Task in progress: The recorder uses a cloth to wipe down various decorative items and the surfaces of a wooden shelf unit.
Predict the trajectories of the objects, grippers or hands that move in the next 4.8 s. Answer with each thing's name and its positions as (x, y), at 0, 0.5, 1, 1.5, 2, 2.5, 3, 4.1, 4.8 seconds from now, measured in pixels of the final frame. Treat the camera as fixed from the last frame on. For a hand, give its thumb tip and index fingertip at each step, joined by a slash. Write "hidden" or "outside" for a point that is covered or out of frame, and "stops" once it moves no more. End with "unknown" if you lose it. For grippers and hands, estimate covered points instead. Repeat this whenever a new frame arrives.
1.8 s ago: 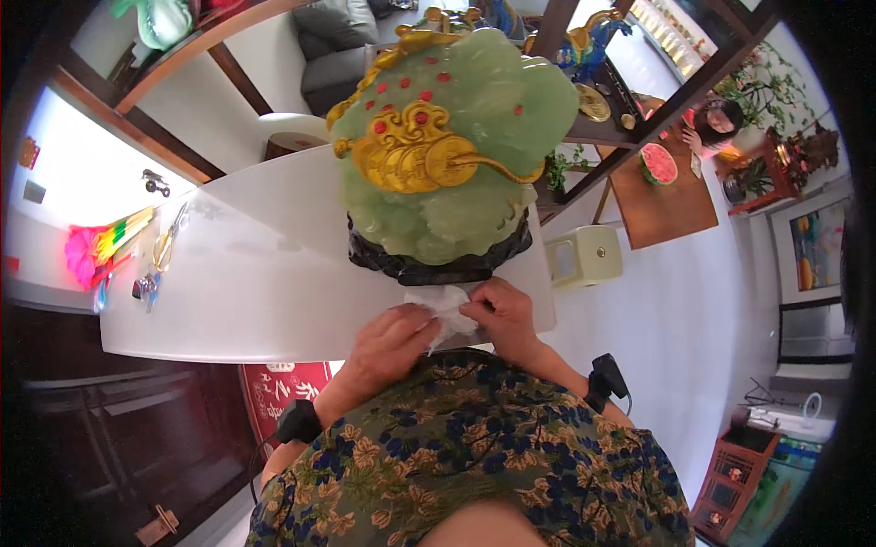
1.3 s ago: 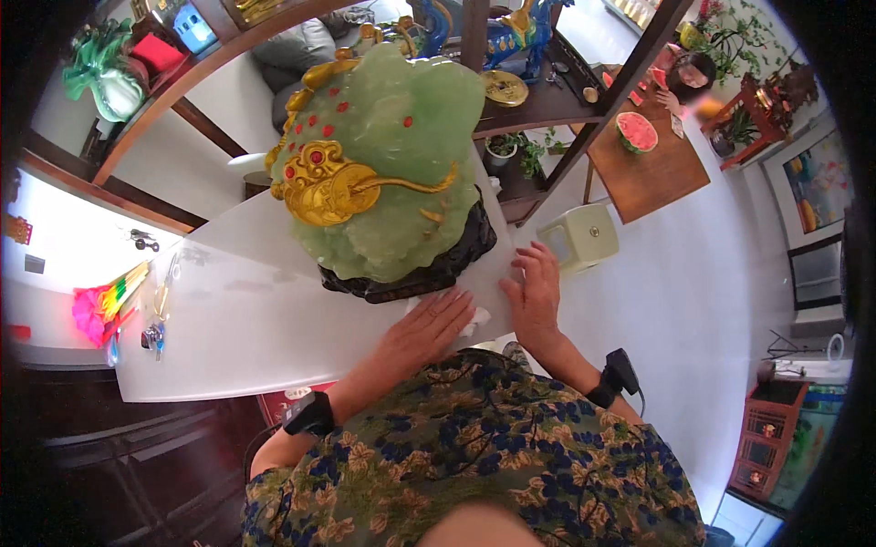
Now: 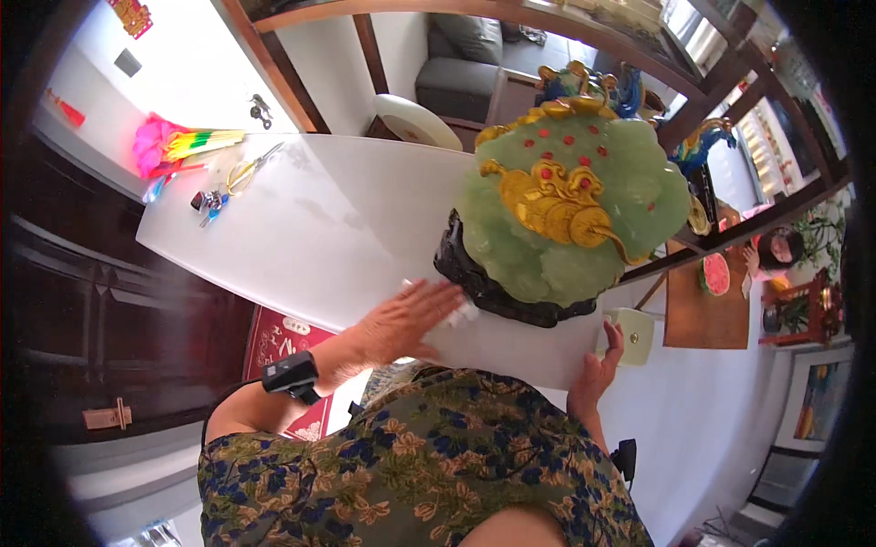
white wiping cloth: (458, 310) (429, 220) (473, 164) (460, 185) (445, 210) (428, 239) (444, 310) (554, 342) (588, 277)
left hand: (434, 358)/(463, 297) (412, 243)/(426, 204) (462, 180)/(474, 151) (455, 197)/(474, 173) (437, 235)/(451, 206) (412, 275)/(426, 238) (416, 335)/(441, 307) (495, 349)/(528, 333) (483, 339)/(514, 334)
right hand: (591, 350)/(608, 325) (592, 351)/(608, 330) (590, 347)/(603, 331) (585, 345)/(595, 327) (584, 343)/(593, 328) (582, 343)/(594, 327) (575, 346)/(593, 329) (553, 367)/(573, 336) (587, 299)/(604, 275)

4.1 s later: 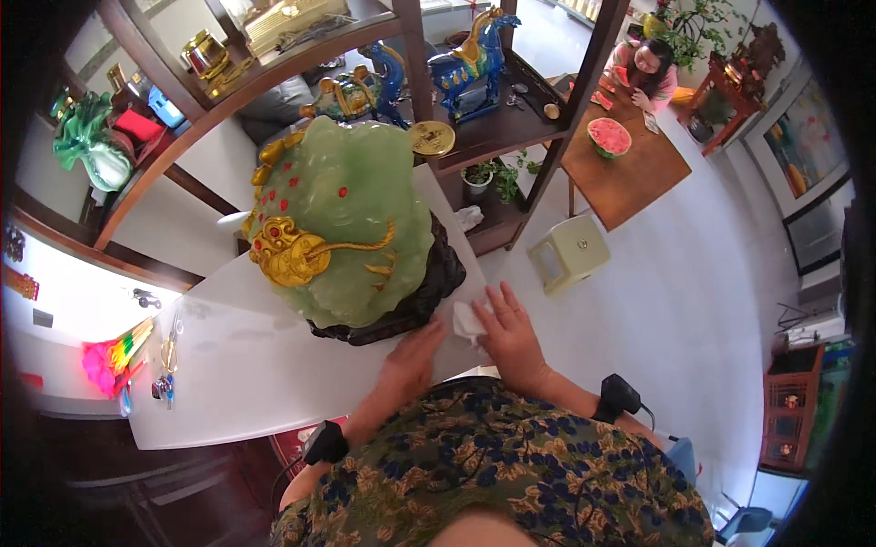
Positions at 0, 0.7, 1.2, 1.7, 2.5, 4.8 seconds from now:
white wiping cloth: (467, 321) (459, 245) (445, 209) hidden hidden outside
left hand: (425, 360)/(441, 329) (421, 355)/(441, 334) (425, 358)/(444, 340) (419, 361)/(438, 347) (409, 357)/(438, 353) (437, 352)/(456, 344)
right hand: (486, 341)/(478, 305) (473, 263)/(473, 231) (456, 226)/(458, 202) (444, 209)/(442, 188) (429, 202)/(412, 189) outside

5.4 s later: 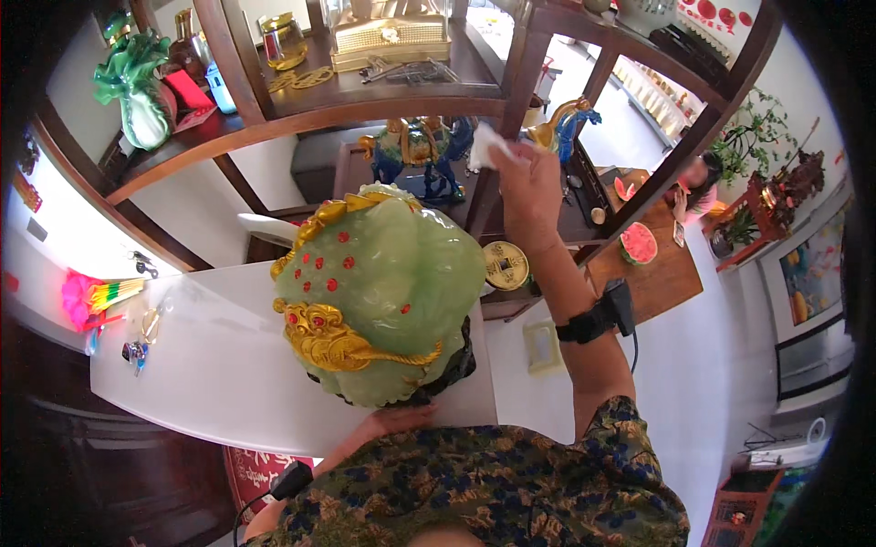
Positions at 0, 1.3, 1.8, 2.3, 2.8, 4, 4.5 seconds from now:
white wiping cloth: (486, 148) (498, 102) (391, 101) (311, 105) (399, 108) (164, 198) hidden
left hand: (408, 393)/(434, 402) (436, 406)/(455, 397) (450, 403)/(467, 394) (431, 416)/(452, 410) (419, 416)/(440, 416) (167, 214)/(152, 173) unknown
right hand: (510, 177)/(510, 153) (526, 126)/(509, 102) (432, 121)/(419, 106) (346, 132)/(335, 123) (453, 140)/(425, 113) (438, 435)/(431, 425) (445, 413)/(444, 408)

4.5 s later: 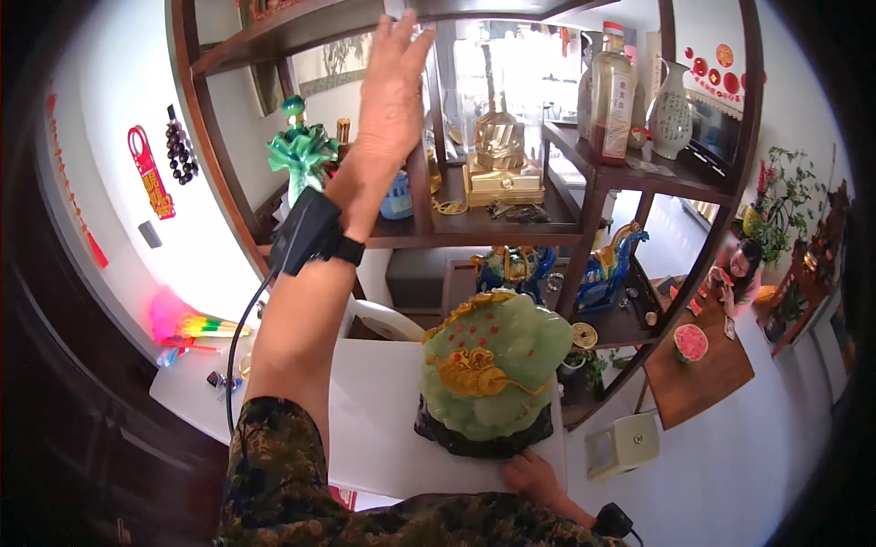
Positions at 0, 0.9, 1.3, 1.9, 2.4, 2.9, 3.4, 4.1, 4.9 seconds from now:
white wiping cloth: (397, 10) (405, 228) (342, 237) (278, 235) (329, 226) (399, 229) (407, 213) (527, 258) (503, 116)
left hand: (414, 65)/(443, 31) (401, 270)/(417, 242) (349, 270)/(354, 244) (285, 251)/(283, 229) (321, 238)/(329, 222) (387, 239)/(400, 222) (404, 223)/(403, 208) (512, 262)/(514, 236) (422, 121)/(380, 86)
right hand: (512, 480)/(512, 475) (520, 477)/(517, 475) (521, 479)/(515, 471) (522, 476)/(517, 472) (516, 480)/(512, 471) (514, 478)/(508, 471) (509, 476)/(505, 468) (586, 307)/(590, 254) (532, 120)/(518, 102)

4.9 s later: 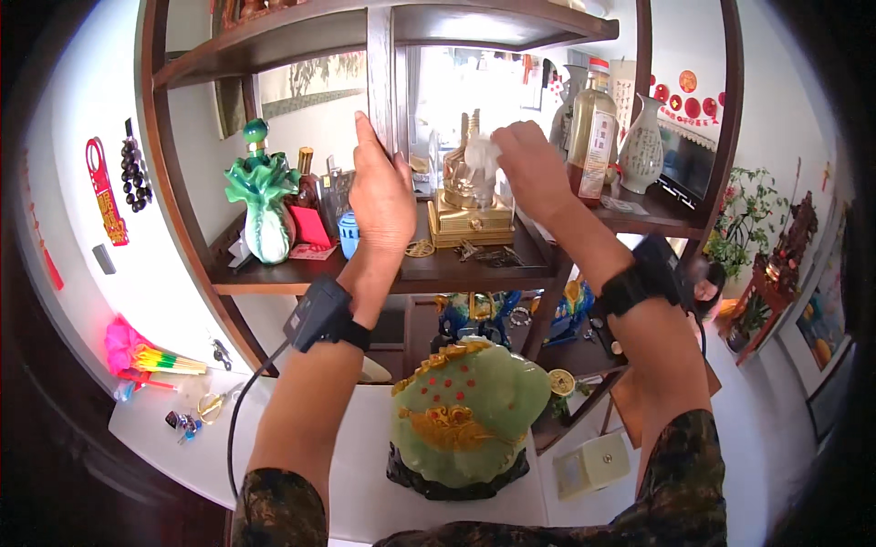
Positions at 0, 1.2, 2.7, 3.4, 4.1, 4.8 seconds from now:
white wiping cloth: (480, 155) (453, 83) (521, 132) (589, 191) (591, 220) (686, 228)
left hand: (396, 158)/(354, 117) (402, 158)/(380, 156) (398, 158)/(377, 159) (396, 157)/(374, 155) (389, 150)/(367, 154) (373, 148)/(350, 155)
right hand: (510, 160)/(498, 140) (476, 107)/(457, 87) (549, 141)/(534, 126) (608, 191)/(600, 179) (607, 236)/(608, 220) (691, 233)/(691, 229)

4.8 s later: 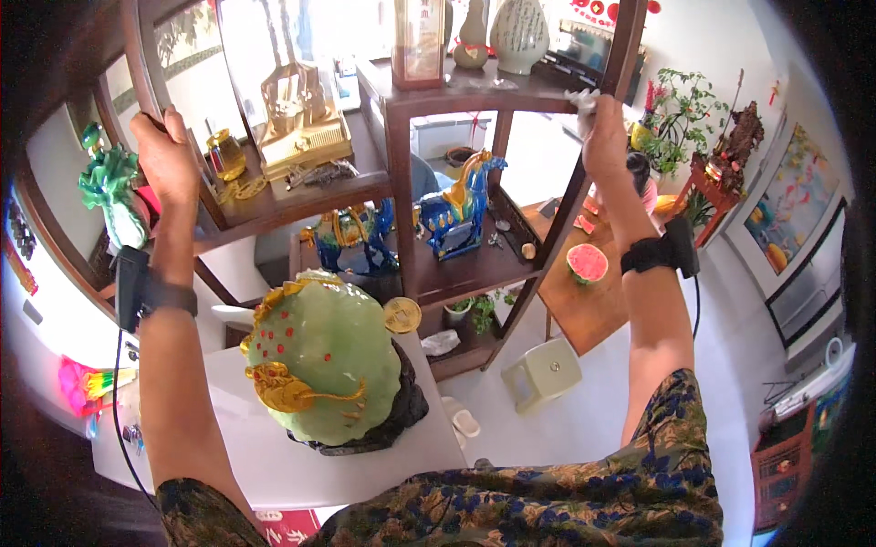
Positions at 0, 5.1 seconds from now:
white wiping cloth: (583, 104) (509, 343)
left hand: (170, 107)/(156, 123) (112, 138)/(84, 145)
right hand: (591, 109)/(591, 104) (524, 345)/(521, 338)

